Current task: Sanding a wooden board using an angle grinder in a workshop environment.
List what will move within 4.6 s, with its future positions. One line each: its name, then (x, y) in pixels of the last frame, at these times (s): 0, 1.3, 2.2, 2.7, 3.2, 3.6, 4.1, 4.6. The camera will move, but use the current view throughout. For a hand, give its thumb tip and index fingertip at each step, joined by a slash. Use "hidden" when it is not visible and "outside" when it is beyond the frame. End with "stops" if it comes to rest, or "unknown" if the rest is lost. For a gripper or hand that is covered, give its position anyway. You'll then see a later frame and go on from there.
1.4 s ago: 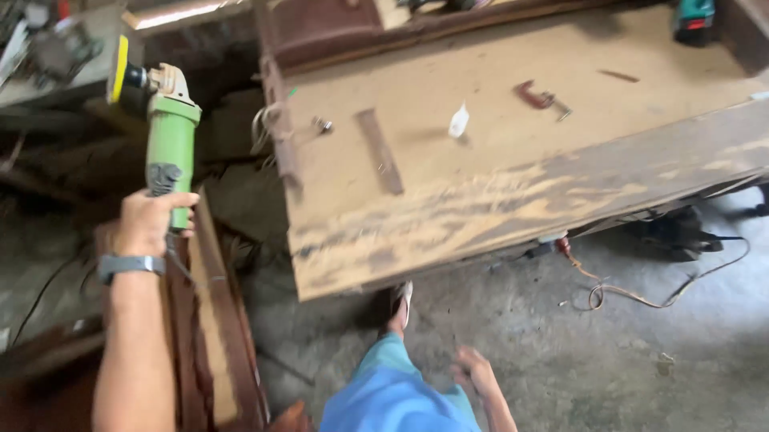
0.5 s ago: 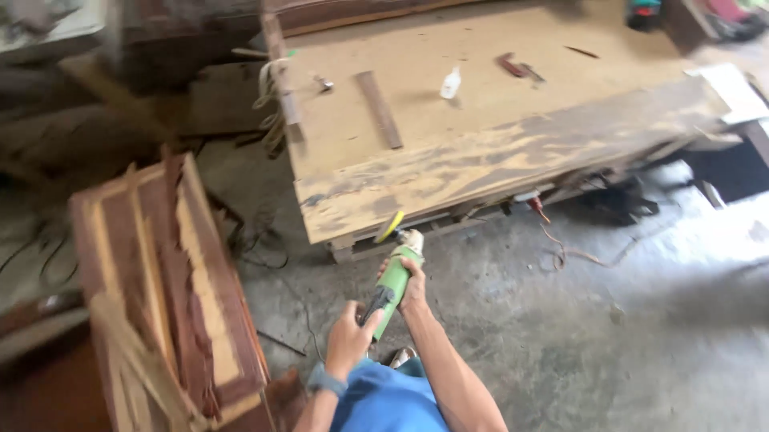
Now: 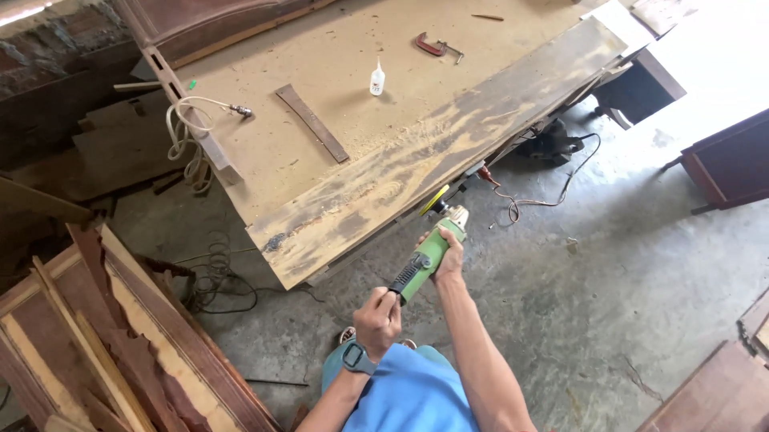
green angle grinder with yellow sanding disc: (429, 253) (405, 181) (434, 159) (435, 155) (450, 139) (487, 116) (478, 140) (426, 169)
left hand: (394, 297)/(394, 303) (254, 265)/(265, 268) (255, 264)/(265, 271) (254, 262)/(259, 273) (254, 260)/(261, 274) (250, 263)/(256, 281) (253, 261)/(262, 276) (251, 262)/(264, 281)
right hand: (439, 229)/(434, 229) (383, 183)/(397, 151) (414, 160)/(425, 133) (418, 155)/(429, 121) (435, 139)/(446, 110) (474, 111)/(490, 89) (463, 134)/(480, 113) (419, 171)/(419, 141)

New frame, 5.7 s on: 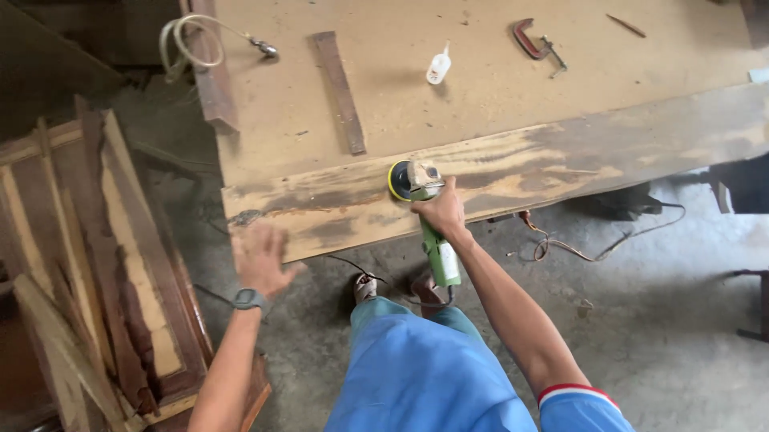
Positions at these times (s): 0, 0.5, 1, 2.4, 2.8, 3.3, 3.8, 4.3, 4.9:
green angle grinder with yellow sanding disc: (434, 221) (493, 247) (417, 230) (561, 215) (471, 221) (526, 212) (460, 254) (533, 245) (476, 259)
left hand: (296, 262)/(273, 224) (276, 241)/(266, 217) (221, 217)/(247, 232) (218, 212)/(234, 233) (315, 216)/(285, 202) (322, 218)/(293, 204) stops
right hand: (414, 208)/(442, 183) (483, 227)/(509, 226) (394, 228)/(418, 197) (544, 203)/(582, 188) (449, 219)/(476, 183) (507, 201)/(541, 176) (442, 255)/(467, 218) (514, 232)/(549, 211) (455, 257)/(479, 228)

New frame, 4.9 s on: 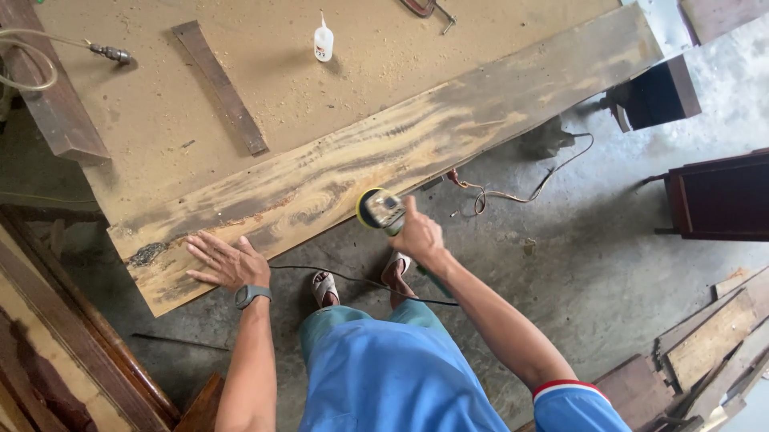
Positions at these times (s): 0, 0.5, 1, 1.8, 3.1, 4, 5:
green angle grinder with yellow sanding disc: (408, 238) (436, 224) (429, 220) (376, 204) (347, 226) (342, 230) (202, 284)
left hand: (241, 238)/(201, 233) (242, 237)/(201, 232) (240, 238)/(199, 233) (236, 239)/(195, 237) (129, 284)/(170, 287) (123, 285)/(165, 293) (161, 301)/(164, 283)
right hand: (387, 241)/(404, 205) (412, 223)/(442, 191) (411, 222)/(429, 190) (357, 207)/(371, 173) (320, 232)/(333, 186) (318, 230)/(340, 190) (175, 285)/(197, 242)

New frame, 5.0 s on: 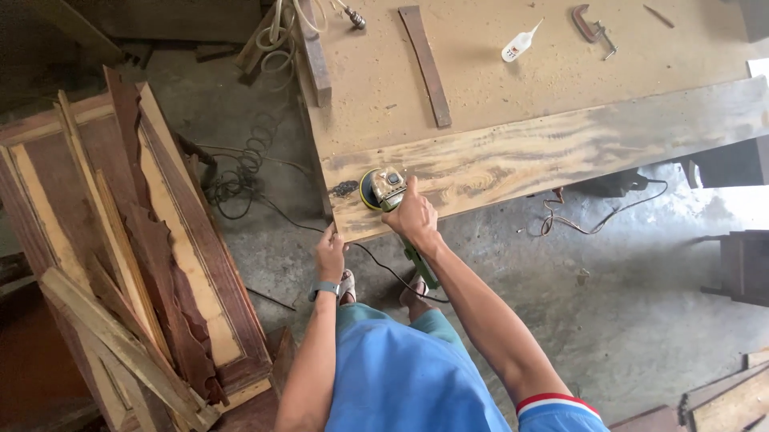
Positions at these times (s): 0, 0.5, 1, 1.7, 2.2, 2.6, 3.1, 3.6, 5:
green angle grinder with yellow sanding disc: (402, 220) (453, 222) (402, 225) (414, 223) (449, 216) (481, 218) (389, 235) (453, 222) (455, 224)
right hand: (382, 216)/(406, 184) (432, 214)/(468, 183) (380, 222)/(412, 182) (391, 220)/(427, 180) (431, 212)/(466, 178) (464, 203)/(508, 181) (364, 224)/(398, 184) (436, 217)/(467, 182) (439, 218)/(470, 183)

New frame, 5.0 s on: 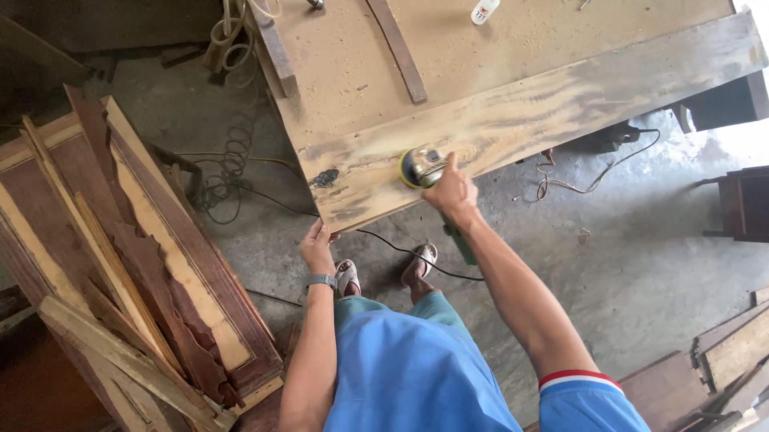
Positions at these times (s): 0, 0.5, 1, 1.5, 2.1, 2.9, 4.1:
green angle grinder with yellow sanding disc: (441, 200) (458, 196) (365, 215) (403, 203) (395, 208) (459, 194) (384, 206)
right hand: (424, 197)/(452, 157) (436, 187)/(476, 157) (340, 212)/(366, 166) (382, 203)/(405, 161) (374, 208)/(404, 162) (437, 185)/(476, 148) (362, 205)/(386, 161)

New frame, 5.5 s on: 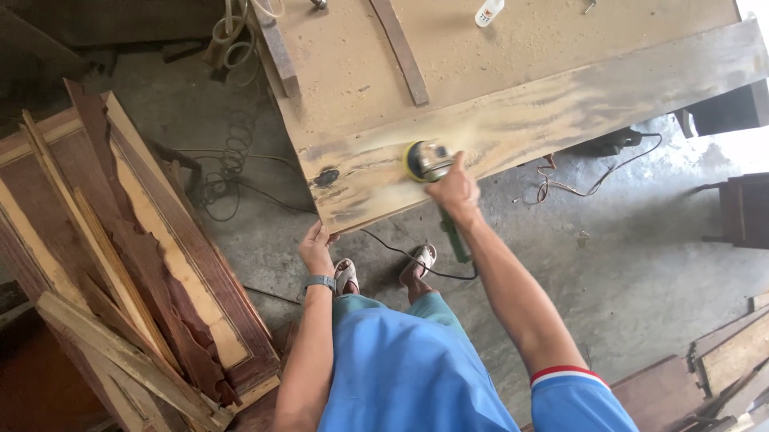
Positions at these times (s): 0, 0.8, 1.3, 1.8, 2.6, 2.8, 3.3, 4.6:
green angle grinder with yellow sanding disc: (445, 196) (405, 187) (513, 138) (520, 172) (395, 237) (406, 234) (400, 236) (564, 182)
left hand: (325, 226)/(323, 218) (297, 201)/(314, 211) (289, 199)/(307, 219) (301, 190)/(304, 195) (304, 170)/(300, 174) (304, 170)/(299, 174) (304, 172)/(299, 176) (403, 153)/(379, 130)
right hand: (423, 193)/(458, 155) (388, 182)/(412, 141) (498, 128)/(533, 98) (497, 162)/(536, 132) (376, 241)/(394, 200) (383, 240)/(407, 199) (382, 241)/(402, 203) (550, 178)/(574, 152)

